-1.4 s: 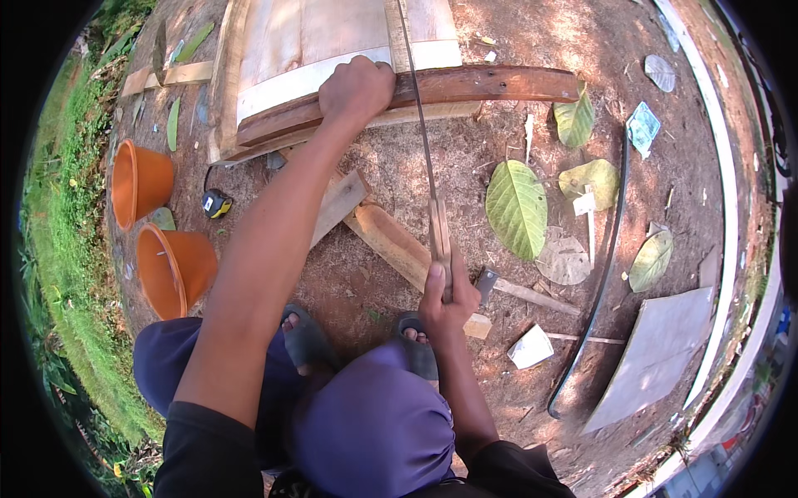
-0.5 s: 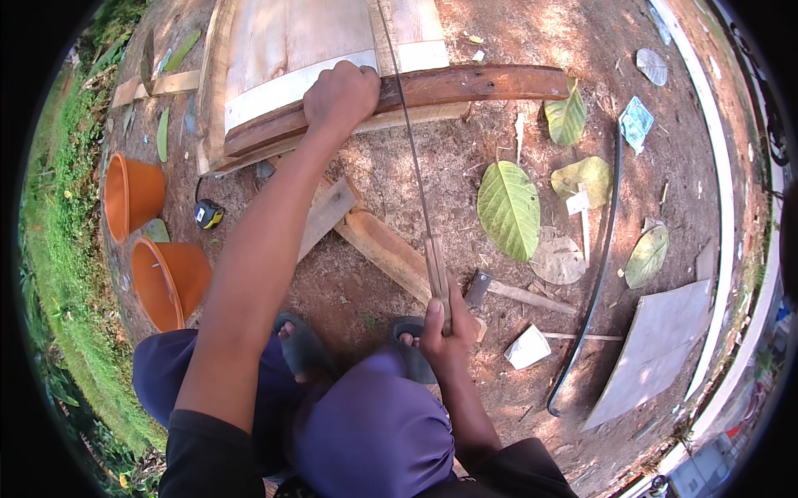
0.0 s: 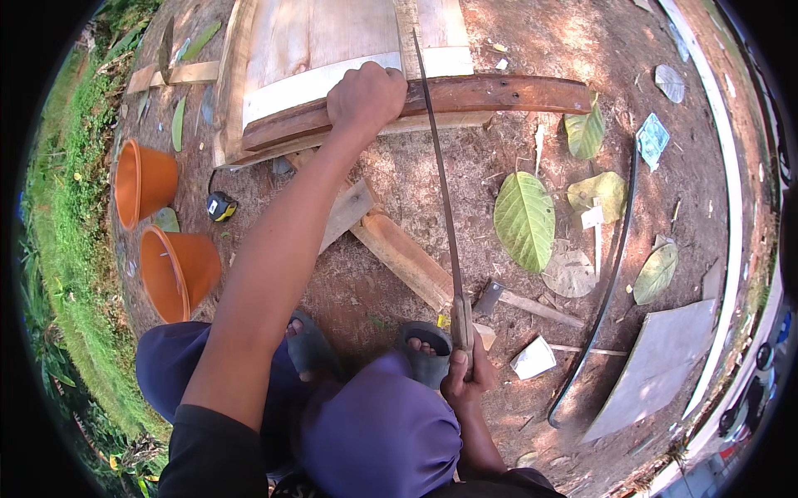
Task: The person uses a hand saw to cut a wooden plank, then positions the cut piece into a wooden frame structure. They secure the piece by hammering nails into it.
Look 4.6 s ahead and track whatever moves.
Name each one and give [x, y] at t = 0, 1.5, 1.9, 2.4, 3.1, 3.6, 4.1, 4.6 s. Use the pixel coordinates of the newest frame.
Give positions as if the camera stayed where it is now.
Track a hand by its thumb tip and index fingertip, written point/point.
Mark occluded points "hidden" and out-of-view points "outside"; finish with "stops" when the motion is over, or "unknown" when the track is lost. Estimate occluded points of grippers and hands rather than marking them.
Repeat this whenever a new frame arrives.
hand saw with wooden handle: [450, 230] [437, 138] [441, 172] [434, 122] [446, 224] [442, 205] [438, 145] [459, 193]
right hand: [459, 343]/[471, 315] [444, 249]/[458, 225] [448, 286]/[463, 259] [441, 231]/[456, 205] [455, 337]/[464, 309] [446, 324]/[461, 297] [443, 260]/[460, 235] [460, 317]/[475, 289]

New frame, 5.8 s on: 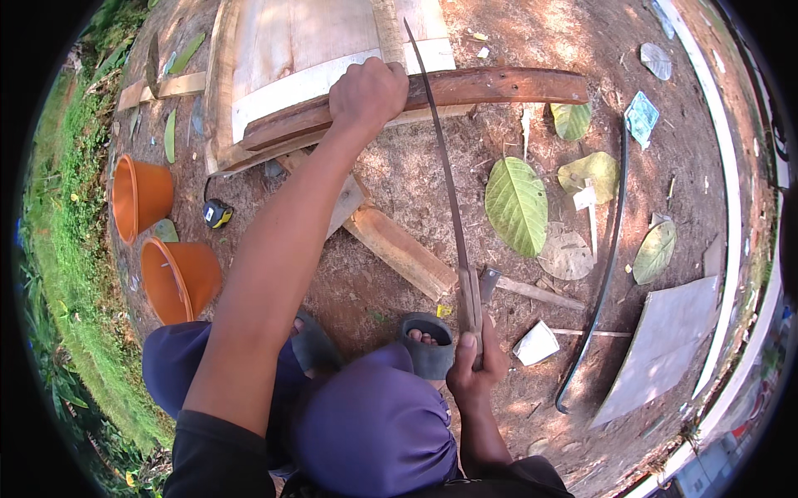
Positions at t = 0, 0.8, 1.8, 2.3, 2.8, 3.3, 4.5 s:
hand saw with wooden handle: [454, 209] [440, 148] [455, 234] [450, 194] [440, 132] [438, 132] [443, 104]
right hand: [464, 324]/[476, 294] [454, 262]/[464, 238] [466, 352]/[476, 323] [465, 310]/[473, 282] [451, 242]/[464, 215] [454, 257]/[465, 230] [459, 217]/[469, 194]

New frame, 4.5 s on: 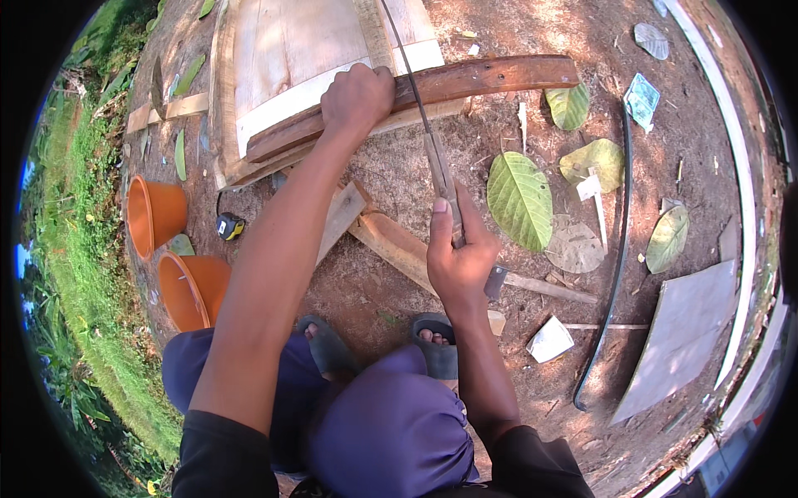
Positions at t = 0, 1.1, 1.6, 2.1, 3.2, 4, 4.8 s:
hand saw with wooden handle: [419, 106] [450, 217] [445, 187] [425, 137] [442, 222] [445, 231] [446, 222]
right hand: [447, 216]/[457, 192] [472, 333]/[483, 303] [466, 301]/[479, 274] [446, 251]/[458, 223] [457, 334]/[469, 302] [468, 348]/[479, 316] [464, 343]/[475, 310]

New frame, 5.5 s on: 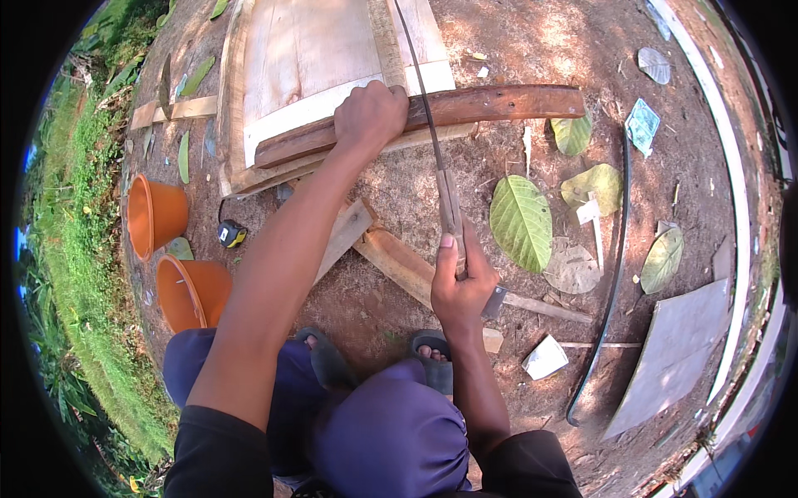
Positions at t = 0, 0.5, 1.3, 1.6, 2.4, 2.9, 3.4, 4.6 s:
hand saw with wooden handle: [434, 137] [439, 179] [439, 188] [437, 145] [440, 189] [436, 155] [427, 207] [433, 155]
right hand: [451, 254]/[465, 228] [456, 283]/[465, 261] [461, 303]/[470, 278] [454, 268]/[467, 241] [451, 296]/[464, 270] [452, 273]/[460, 250] [435, 300]/[454, 273] [444, 267]/[456, 245]

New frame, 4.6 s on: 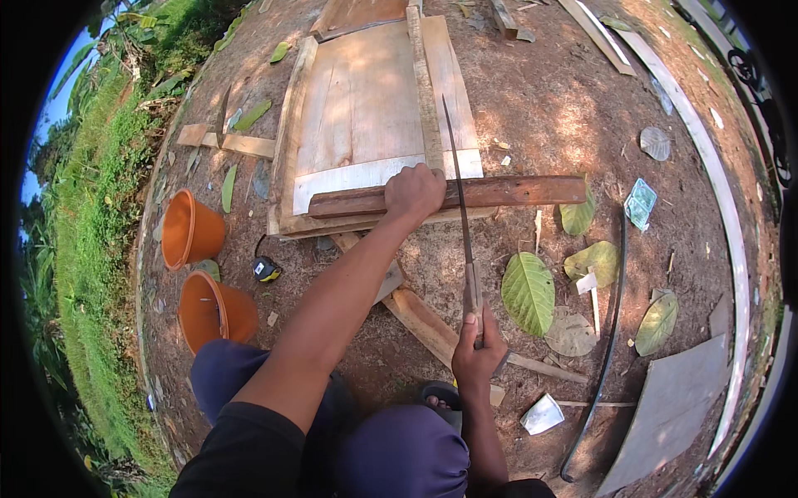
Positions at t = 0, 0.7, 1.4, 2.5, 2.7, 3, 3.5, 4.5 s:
hand saw with wooden handle: [465, 230] [477, 288] [468, 284] [464, 228] [471, 303] [461, 227] [468, 280] [475, 300]
right hand: [466, 325]/[477, 308] [483, 390]/[490, 368] [474, 378]/[484, 356] [469, 325]/[484, 304] [477, 390]/[487, 368] [464, 317]/[477, 298] [474, 374]/[485, 353] [481, 391]/[496, 363]

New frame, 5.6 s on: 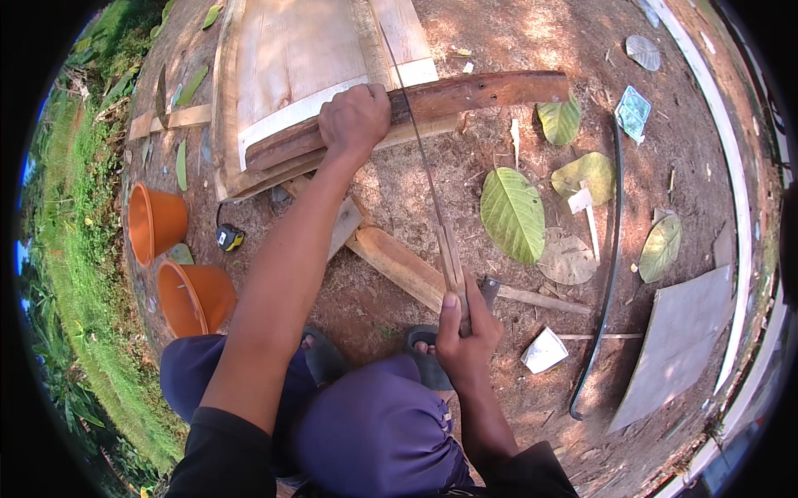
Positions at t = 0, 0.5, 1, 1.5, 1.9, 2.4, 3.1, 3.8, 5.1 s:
hand saw with wooden handle: [430, 184] [452, 242] [454, 244] [442, 203] [442, 219] [434, 158] [449, 230] [427, 152] [433, 187]
left hand: [371, 90]/[364, 110] [377, 89]/[371, 109] [380, 87]/[373, 106] [383, 87]/[376, 106] [384, 86]/[371, 106] [387, 81]/[371, 95] [383, 82]/[369, 91] [380, 82]/[367, 97] [375, 84]/[364, 96]
right hand: [451, 296]/[461, 268] [471, 356]/[479, 323] [476, 355]/[487, 322] [460, 314]/[471, 283] [458, 335]/[470, 305] [447, 267]/[460, 241] [459, 324]/[468, 299] [448, 257]/[459, 233] [455, 298]/[461, 274]

